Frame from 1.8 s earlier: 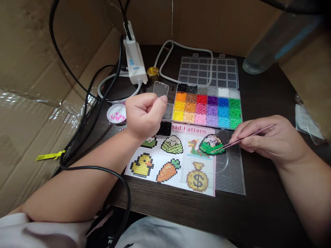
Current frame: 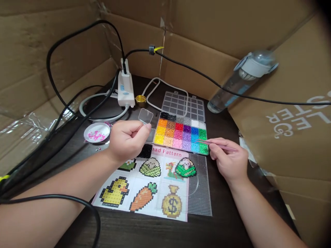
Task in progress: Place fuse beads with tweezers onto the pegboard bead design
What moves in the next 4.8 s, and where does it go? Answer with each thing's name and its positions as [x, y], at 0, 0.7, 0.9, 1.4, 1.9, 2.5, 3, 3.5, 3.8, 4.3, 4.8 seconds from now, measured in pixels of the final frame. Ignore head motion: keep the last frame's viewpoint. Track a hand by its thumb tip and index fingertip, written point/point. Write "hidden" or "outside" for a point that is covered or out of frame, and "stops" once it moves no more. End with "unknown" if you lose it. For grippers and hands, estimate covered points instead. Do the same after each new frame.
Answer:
pink tweezers: [218, 145] [227, 143] [225, 141] [224, 143] [224, 143] [222, 146] [223, 143] [221, 139] [221, 140] [222, 140] [212, 163]
right hand: [210, 144]/[209, 142] [221, 143]/[220, 142] [218, 141]/[218, 140] [219, 143]/[218, 142] [220, 144]/[220, 143] [217, 146]/[216, 147] [218, 144]/[218, 146] [214, 139]/[212, 138] [214, 139]/[212, 138] [215, 138]/[214, 139] [205, 166]/[205, 166]

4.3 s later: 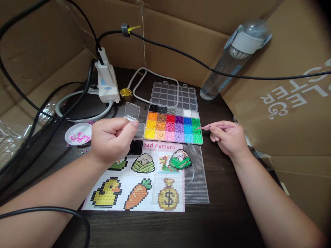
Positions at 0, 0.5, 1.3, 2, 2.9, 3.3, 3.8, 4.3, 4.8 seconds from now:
pink tweezers: [216, 127] [205, 153] [201, 155] [204, 155] [219, 124] [215, 128] stops
right hand: [208, 126]/[207, 127] [199, 157]/[198, 157] [195, 160]/[193, 160] [198, 157]/[198, 159] [216, 123]/[218, 125] [209, 128]/[208, 128] [207, 129]/[205, 128] stops

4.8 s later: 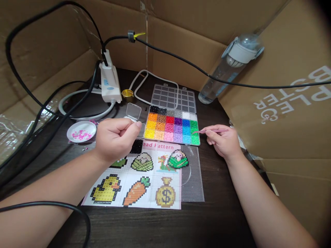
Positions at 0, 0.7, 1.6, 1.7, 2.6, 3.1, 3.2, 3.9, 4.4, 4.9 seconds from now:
pink tweezers: [209, 131] [214, 131] [197, 155] [196, 155] [218, 128] [214, 129] [214, 128] [211, 130] [212, 130] [205, 146]
right hand: [204, 131]/[203, 130] [209, 133]/[208, 133] [191, 159]/[189, 160] [191, 159]/[189, 159] [213, 126]/[214, 128] [209, 126]/[210, 128] [209, 126]/[209, 128] [205, 129]/[204, 130] [204, 128]/[204, 130] [201, 147]/[201, 148]

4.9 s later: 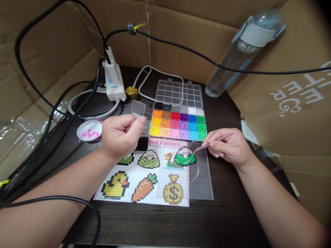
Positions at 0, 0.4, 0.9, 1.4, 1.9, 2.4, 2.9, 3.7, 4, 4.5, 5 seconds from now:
pink tweezers: [213, 142] [206, 150] [205, 150] [206, 150] [205, 151] [209, 147] [224, 125] [222, 126] stops
right hand: [209, 143]/[209, 144] [199, 153]/[198, 154] [198, 154]/[196, 155] [199, 154]/[197, 155] [199, 154]/[197, 155] [204, 149]/[204, 149] [219, 125]/[219, 124] [217, 125]/[217, 126] stops

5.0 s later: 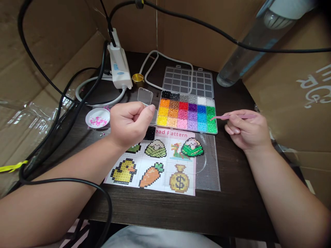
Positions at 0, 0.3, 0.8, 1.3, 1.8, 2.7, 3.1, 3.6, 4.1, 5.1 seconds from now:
pink tweezers: [234, 116] [233, 117] [233, 117] [232, 116] [230, 116] [230, 115] [232, 114] [221, 134] [215, 141] [234, 119]
right hand: [228, 116]/[227, 117] [227, 117]/[227, 117] [227, 116]/[227, 117] [226, 116]/[225, 116] [224, 115]/[222, 116] [222, 114]/[220, 116] [224, 113]/[223, 115] [215, 137]/[213, 137] [208, 144]/[206, 146] [228, 119]/[226, 120]

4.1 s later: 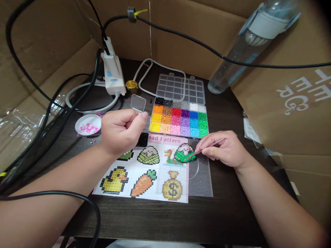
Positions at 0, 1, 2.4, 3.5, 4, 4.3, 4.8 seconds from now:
pink tweezers: [207, 147] [223, 126] [219, 122] [209, 146] stops
right hand: [200, 151]/[198, 152] [218, 126]/[216, 127] [212, 121]/[211, 122] [202, 150]/[200, 152] [201, 151]/[199, 152] [201, 150]/[199, 152] [204, 149]/[202, 149]

